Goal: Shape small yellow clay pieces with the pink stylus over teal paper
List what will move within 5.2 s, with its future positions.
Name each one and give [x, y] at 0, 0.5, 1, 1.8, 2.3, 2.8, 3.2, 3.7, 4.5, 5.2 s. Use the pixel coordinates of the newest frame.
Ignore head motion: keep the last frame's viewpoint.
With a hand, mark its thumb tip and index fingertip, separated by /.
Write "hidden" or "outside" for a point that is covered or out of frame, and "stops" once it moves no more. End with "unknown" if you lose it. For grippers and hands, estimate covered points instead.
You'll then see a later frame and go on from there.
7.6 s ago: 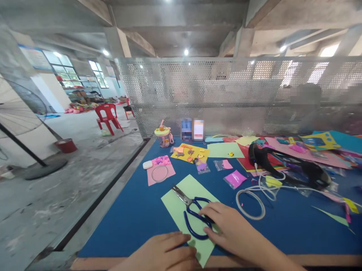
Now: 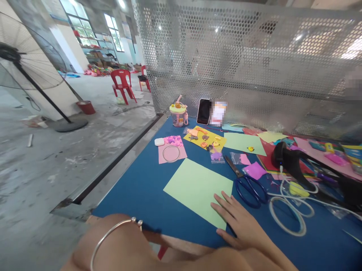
blue-handled scissors: [244, 183] [244, 183] [243, 180] [260, 180] [242, 170] [249, 176] [249, 176] [242, 169] stops
light green paper sheet: [199, 190] [201, 193] [201, 193] [214, 197] [217, 191] stops
clear bag of purple clay: [217, 156] [217, 156] [217, 156] [217, 156] [217, 156] [217, 156] [217, 156] [217, 156] [218, 159] [220, 173]
black headset with white cable: [311, 172] [311, 172] [311, 172] [311, 172] [311, 172] [324, 170] [322, 166] [300, 159] stops

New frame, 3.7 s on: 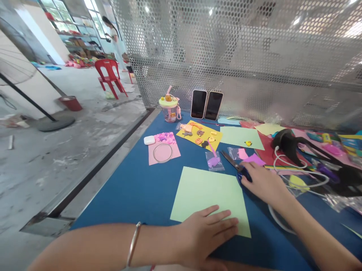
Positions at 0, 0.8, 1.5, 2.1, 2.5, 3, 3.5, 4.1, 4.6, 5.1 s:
clear bag of purple clay: [214, 161] [214, 162] [215, 186] [215, 187] [212, 186] [214, 187] [214, 183] [214, 187] stops
left hand: outside/[240, 230] outside/[240, 230] [212, 184]/[211, 183] [213, 189]/[212, 191] [213, 188]/[213, 188] [213, 189]/[213, 189] [211, 182]/[207, 185] [213, 186]/[209, 190] [216, 190]/[213, 191] [215, 188]/[214, 192]
right hand: [245, 172]/[242, 163] [222, 172]/[215, 164] [222, 188]/[218, 190] [218, 193]/[218, 196] [220, 191]/[219, 195] [220, 191]/[219, 193] [223, 180]/[222, 180] [221, 183]/[220, 184] [222, 183]/[222, 183] [217, 188]/[220, 191]

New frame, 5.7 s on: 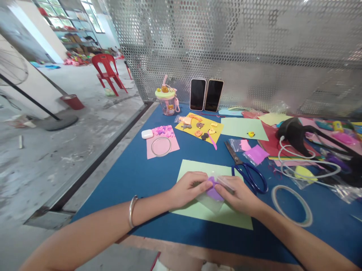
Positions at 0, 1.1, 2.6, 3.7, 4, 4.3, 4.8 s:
clear bag of purple clay: [215, 192] [215, 190] [215, 192] [219, 154] [225, 157] stops
left hand: [214, 182]/[204, 195] [217, 194]/[211, 200] [216, 188]/[204, 195] [203, 172]/[200, 160] [207, 179]/[208, 171] [209, 182]/[212, 181] [211, 181]/[213, 182]
right hand: [215, 187]/[223, 197] [215, 187]/[217, 195] [214, 187]/[217, 189] [220, 168]/[216, 162] [225, 170]/[218, 169] [250, 159]/[246, 155] [277, 160]/[280, 156]

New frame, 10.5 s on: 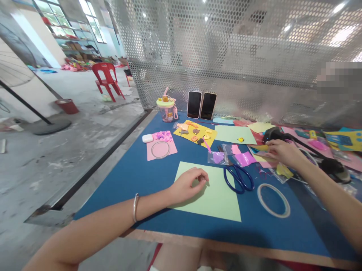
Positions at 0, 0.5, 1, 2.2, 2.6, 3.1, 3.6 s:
stack of yellow, pink and red paper sheets: [262, 148] [264, 144] [258, 141] [262, 143] [262, 141] [263, 141] [265, 143]
teal paper sheet: [254, 152] [254, 152] hidden [273, 159] [279, 158] [279, 157] [286, 163]
left hand: [203, 182]/[208, 182] [203, 181]/[208, 182] [250, 151]/[253, 147] [261, 161]/[258, 158] [263, 152]/[263, 154] [263, 149]/[263, 152] [270, 156]/[269, 157]
right hand: [265, 152]/[269, 156] [269, 149]/[276, 153] [251, 147]/[255, 148] [286, 155]/[276, 152] [289, 150]/[278, 148] [283, 149]/[280, 151] [286, 149]/[284, 151]

